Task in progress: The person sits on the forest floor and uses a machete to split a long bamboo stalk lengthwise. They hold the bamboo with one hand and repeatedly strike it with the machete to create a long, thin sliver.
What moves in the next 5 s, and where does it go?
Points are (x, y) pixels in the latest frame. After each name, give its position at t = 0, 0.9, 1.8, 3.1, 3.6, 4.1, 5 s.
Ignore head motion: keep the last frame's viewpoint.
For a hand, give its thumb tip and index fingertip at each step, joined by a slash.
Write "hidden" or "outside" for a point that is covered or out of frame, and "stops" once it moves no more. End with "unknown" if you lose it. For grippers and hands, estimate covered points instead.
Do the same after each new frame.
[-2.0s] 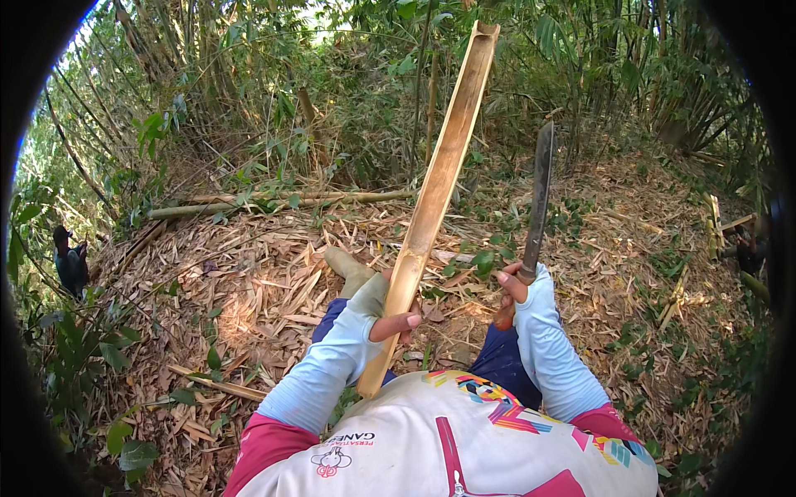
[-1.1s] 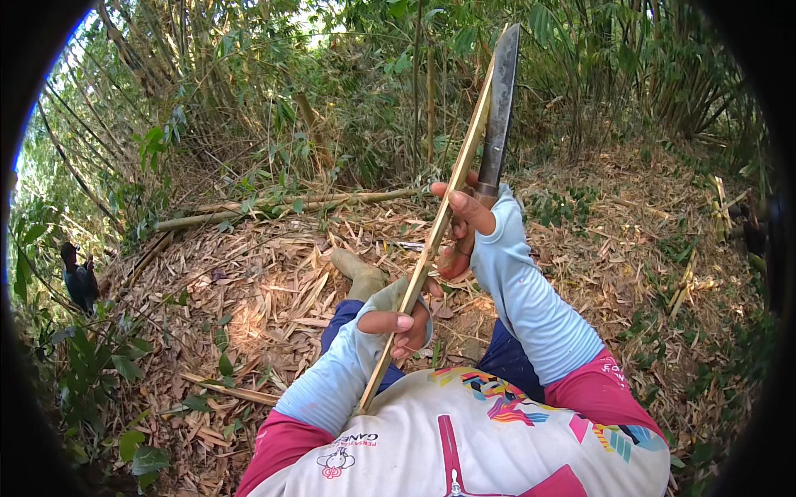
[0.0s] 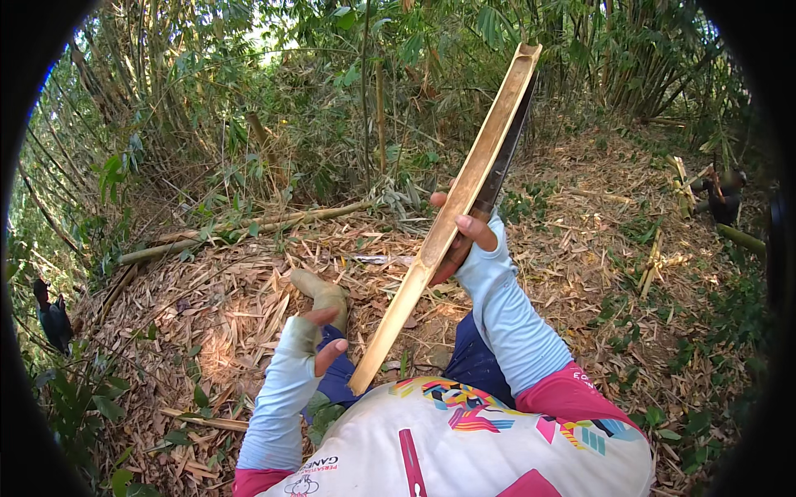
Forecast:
split bamboo piece: (450, 219) (469, 216) (436, 240) (438, 267) (429, 276) (422, 290) (415, 294)
machete with orange-brown handle: (495, 181) (500, 194) (519, 224) (458, 224) (445, 235) (436, 268) (448, 246)
left hand: (348, 345)/(328, 307) (326, 318)/(323, 311) (397, 322)/(397, 305) (407, 335)/(407, 308) (393, 349)/(389, 325) (389, 360)/(386, 337) (380, 369)/(374, 342)
right hand: (460, 218)/(455, 189) (462, 239)/(452, 209) (476, 255)/(484, 246) (497, 277)/(497, 270) (507, 264)/(507, 257) (504, 274)/(501, 268) (518, 258)/(514, 254)

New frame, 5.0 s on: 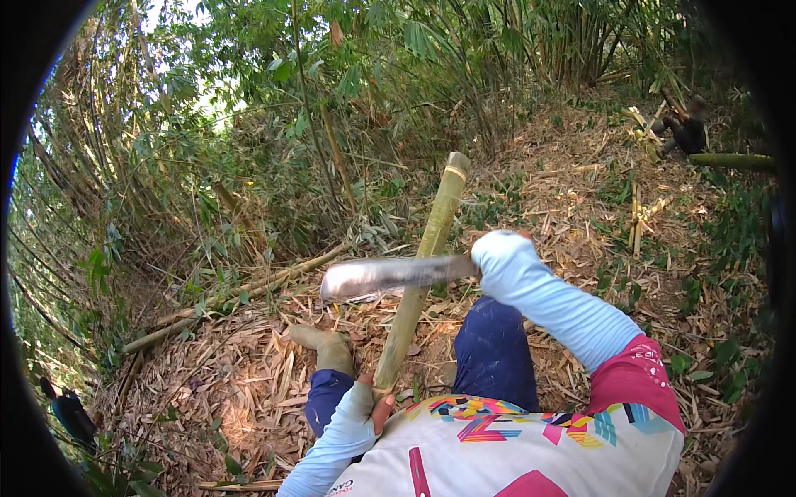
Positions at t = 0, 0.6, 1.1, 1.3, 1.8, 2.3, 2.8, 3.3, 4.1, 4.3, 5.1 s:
split bamboo piece: (404, 323) (409, 319) (405, 328) (404, 325) (367, 319) (482, 302) (516, 307) (585, 279) (484, 314) (494, 306) (533, 273)
machete with orange-brown handle: (425, 270) (527, 201) (475, 203) (470, 205) (529, 234) (575, 259) (577, 278) (648, 284) (503, 263) (501, 251) (504, 263)
left hand: (388, 399)/(378, 375) (391, 402)/(387, 383) (388, 402)/(380, 382) (381, 398)/(371, 375) (370, 392)/(353, 376) (447, 349)/(437, 321) (488, 351)/(504, 322) (415, 291)/(404, 309) (485, 348)/(486, 306) (563, 401)/(592, 362) (577, 453)/(605, 407)
right hand: (495, 263)/(491, 260) (493, 242)/(498, 231) (437, 270)/(451, 260) (436, 269)/(445, 259) (581, 327)/(589, 319) (566, 272)/(560, 282) (565, 285)/(554, 295) (636, 284)/(623, 291) (499, 273)/(490, 277) (506, 283)/(499, 284) (501, 287)/(498, 288)

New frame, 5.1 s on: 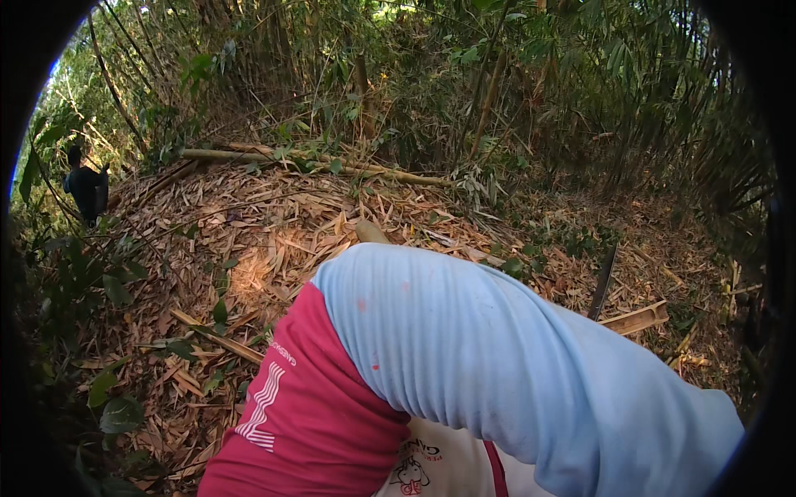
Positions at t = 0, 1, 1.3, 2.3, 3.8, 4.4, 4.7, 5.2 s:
split bamboo piece: (612, 328) (526, 335) (524, 334) (537, 343) (538, 340) (532, 340) (534, 341) (542, 341)
machete with orange-brown handle: (598, 302) (607, 302) (626, 359) (547, 342) (598, 326) (598, 322) (592, 330) (649, 348)
left hand: outside/(651, 472) (496, 356)/(488, 338) (509, 353)/(502, 341) (524, 358)/(514, 346) (519, 356)/(510, 346) (513, 358)/(506, 342) (513, 357)/(505, 344) (522, 355)/(513, 347)
right hand: (585, 320)/(576, 318) (588, 324)/(585, 330) (593, 365)/(609, 360) (568, 378)/(565, 369) (595, 369)/(596, 364) (610, 366)/(609, 363) (614, 367)/(613, 362) (636, 364)/(636, 364)

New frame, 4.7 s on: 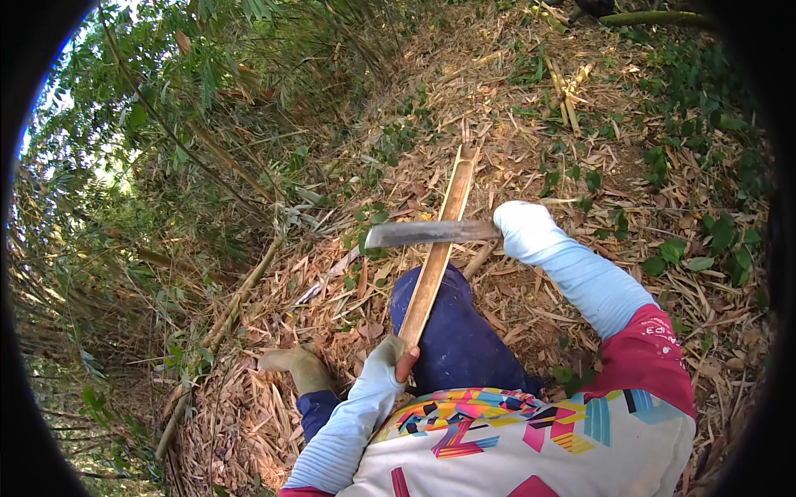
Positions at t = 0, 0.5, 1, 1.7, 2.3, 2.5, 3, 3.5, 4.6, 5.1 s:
split bamboo piece: (418, 312) (420, 308) (415, 315) (421, 306) (422, 295) (417, 308) (412, 320) (410, 328) (411, 328) (418, 334)
machete with orange-brown handle: (453, 231) (527, 154) (512, 197) (444, 244) (428, 305) (432, 281) (433, 263) (436, 261) (448, 247) hidden
left hand: (415, 352)/(405, 341) (415, 347)/(409, 340) (419, 348)/(408, 331) (425, 335)/(411, 321) (421, 336)/(408, 322) (423, 337)/(411, 320) (418, 354)/(404, 339) (412, 368)/(401, 347) (410, 380)/(402, 373) (414, 382)/(403, 371)
right hand: (513, 226)/(507, 222) (535, 181)/(535, 179) (506, 243)/(519, 236) (491, 273)/(489, 269) (481, 298)/(482, 293) (487, 295)/(481, 288) (490, 276)/(490, 272) (497, 269)/(489, 263) (506, 239)/(506, 239) (534, 283)/(539, 278)

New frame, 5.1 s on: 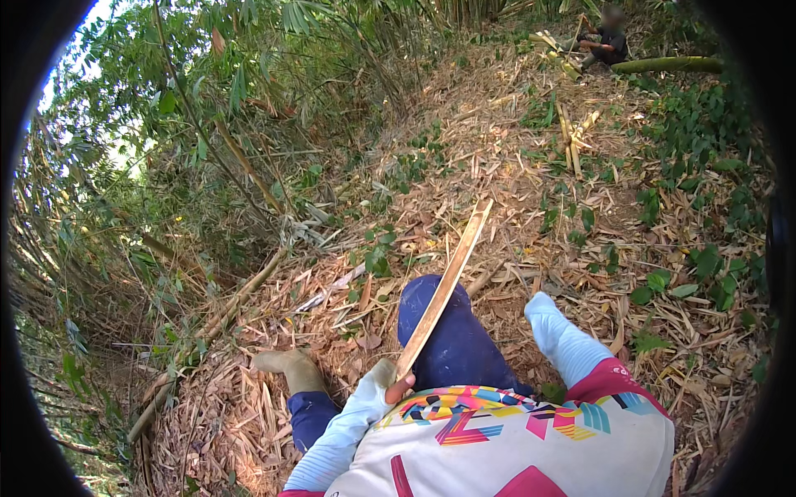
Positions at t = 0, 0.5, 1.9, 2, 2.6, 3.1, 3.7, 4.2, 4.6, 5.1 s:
split bamboo piece: (420, 334) (419, 312) (411, 324) (412, 323) (407, 338) (416, 338) (418, 326) (415, 323) (411, 326) (412, 329)
machete with orange-brown handle: hidden hidden (440, 289) (460, 230) (438, 283) (447, 271) (459, 254) (447, 259) (439, 288) (471, 218)
left hand: (413, 377)/(403, 370) (422, 344)/(410, 337) (411, 358)/(397, 349) (411, 362)/(397, 350) (404, 380)/(395, 373) (407, 385)/(399, 373) (422, 355)/(400, 343) (416, 353)/(397, 344) (407, 360)/(395, 350) (407, 373)/(400, 368)
right hand: (527, 308)/(531, 304) (508, 263)/(516, 256) (486, 275)/(487, 276) (500, 249)/(500, 246) (489, 267)/(490, 265) (528, 304)/(530, 303) (491, 280)/(494, 274) (489, 281)/(488, 277) (494, 286)/(486, 280) (505, 250)/(503, 246)

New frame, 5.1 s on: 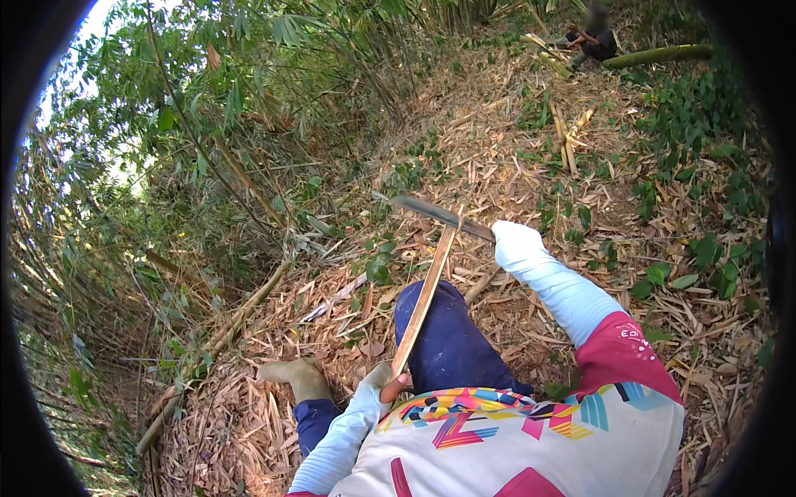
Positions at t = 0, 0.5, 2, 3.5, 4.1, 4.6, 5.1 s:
machete with orange-brown handle: (463, 224) (506, 227) (431, 296) (462, 222) (536, 211) (533, 237) (420, 316)
left hand: (406, 377)/(400, 373) (407, 380)/(399, 371) (416, 349)/(408, 344) (411, 369)/(401, 358) (409, 384)/(400, 379) (407, 362)/(406, 364) (408, 339)/(409, 352)
right hand: (497, 253)/(496, 250) (530, 249)/(531, 247) (474, 302)/(471, 297) (495, 242)/(495, 237) (541, 240)/(544, 239) (518, 273)/(531, 264) (470, 309)/(469, 307)

